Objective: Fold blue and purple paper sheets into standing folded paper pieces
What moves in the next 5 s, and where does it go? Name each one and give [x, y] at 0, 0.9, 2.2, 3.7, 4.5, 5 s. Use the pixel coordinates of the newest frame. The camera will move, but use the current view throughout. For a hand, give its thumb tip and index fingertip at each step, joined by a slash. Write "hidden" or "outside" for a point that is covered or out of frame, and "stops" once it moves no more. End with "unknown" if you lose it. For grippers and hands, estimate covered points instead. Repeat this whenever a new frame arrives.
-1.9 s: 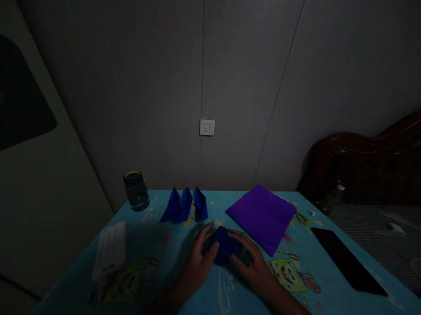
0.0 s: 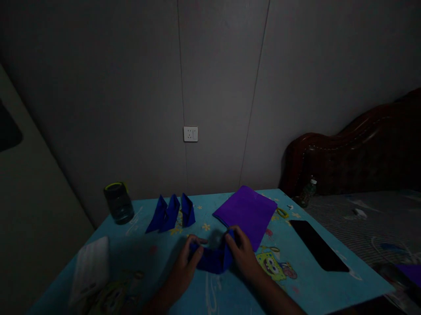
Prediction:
blue paper boat: [213, 258] [223, 254] [194, 235] [195, 245] [180, 245] [178, 240]
left hand: [203, 246]/[203, 247] [219, 276]/[222, 256] [203, 242]/[204, 244] [195, 232]/[201, 227] [182, 241]/[189, 239] unknown
right hand: [226, 235]/[226, 238] [233, 230]/[233, 226] [216, 238]/[211, 234] [200, 231]/[195, 232] [191, 244]/[185, 229] [194, 250]/[191, 241]

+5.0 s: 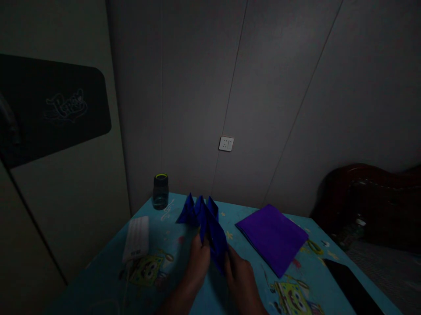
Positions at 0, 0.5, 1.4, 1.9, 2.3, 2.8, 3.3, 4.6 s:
blue paper boat: [214, 236] [230, 227] [222, 209] [222, 209] [222, 209] [225, 209] [227, 209] [229, 210]
right hand: [224, 250]/[218, 242] [241, 251]/[235, 247] [219, 234]/[215, 220] [213, 223]/[211, 225] [213, 228]/[215, 219] [228, 226]/[227, 227] [227, 224]/[225, 225] [232, 225]/[230, 224]

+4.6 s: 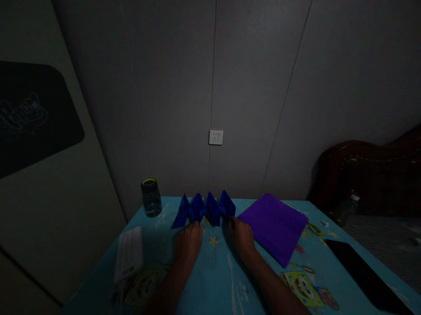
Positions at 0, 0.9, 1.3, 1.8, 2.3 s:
left hand: [198, 228]/[198, 230] [178, 225]/[180, 221] [183, 226]/[189, 223] [188, 226]/[193, 219] [191, 227]/[197, 224]
right hand: [232, 222]/[229, 221] [232, 222]/[229, 221] [230, 221]/[228, 219] [229, 224]/[227, 217] [225, 230]/[221, 222]

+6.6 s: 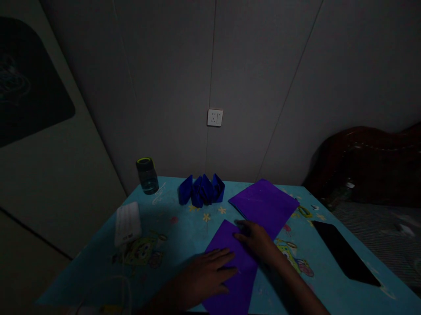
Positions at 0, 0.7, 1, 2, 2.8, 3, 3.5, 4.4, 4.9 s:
purple paper sheet: [230, 267] [227, 255] [228, 253] [223, 255] [220, 256] [218, 255] [228, 258] [232, 255] [235, 247]
left hand: [228, 295]/[240, 273] [216, 261]/[221, 255] [212, 257]/[221, 248] [211, 253]/[213, 238] [209, 248]/[204, 227] [207, 243]/[205, 226] unknown
right hand: [235, 234]/[236, 222] [247, 236]/[248, 235] [247, 235]/[252, 236] [249, 249]/[234, 240] [236, 262]/[227, 250] [236, 263]/[227, 250] [236, 263]/[228, 252] [243, 253]/[237, 247] [250, 262]/[243, 239]

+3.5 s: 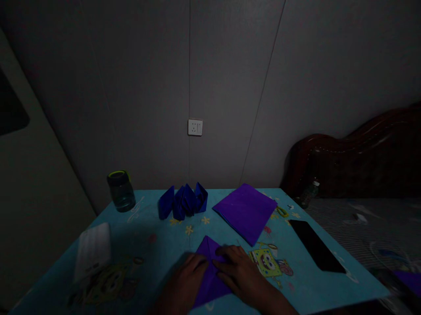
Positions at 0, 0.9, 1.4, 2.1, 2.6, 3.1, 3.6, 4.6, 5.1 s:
purple paper sheet: [210, 271] [215, 267] [219, 258] [203, 242] [200, 245] [213, 215] [206, 215] [210, 223] [208, 223]
right hand: [219, 276]/[210, 265] [226, 263]/[220, 258] [235, 272]/[228, 248] [215, 216]/[219, 211] [217, 223]/[216, 220] [230, 209]/[234, 217] [226, 214]/[228, 211] [227, 215]/[230, 218] [228, 213]/[227, 204]

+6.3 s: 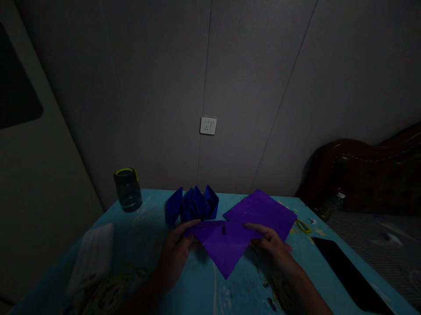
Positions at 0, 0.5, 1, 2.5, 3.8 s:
purple paper sheet: [225, 243] [222, 231] [220, 223] [222, 220] [224, 243]
left hand: [196, 233]/[199, 222] [201, 235]/[202, 237] unknown
right hand: [252, 239]/[244, 226] [250, 226]/[242, 223] [244, 223]/[246, 224] [229, 236]/[218, 229] [239, 232]/[236, 230]

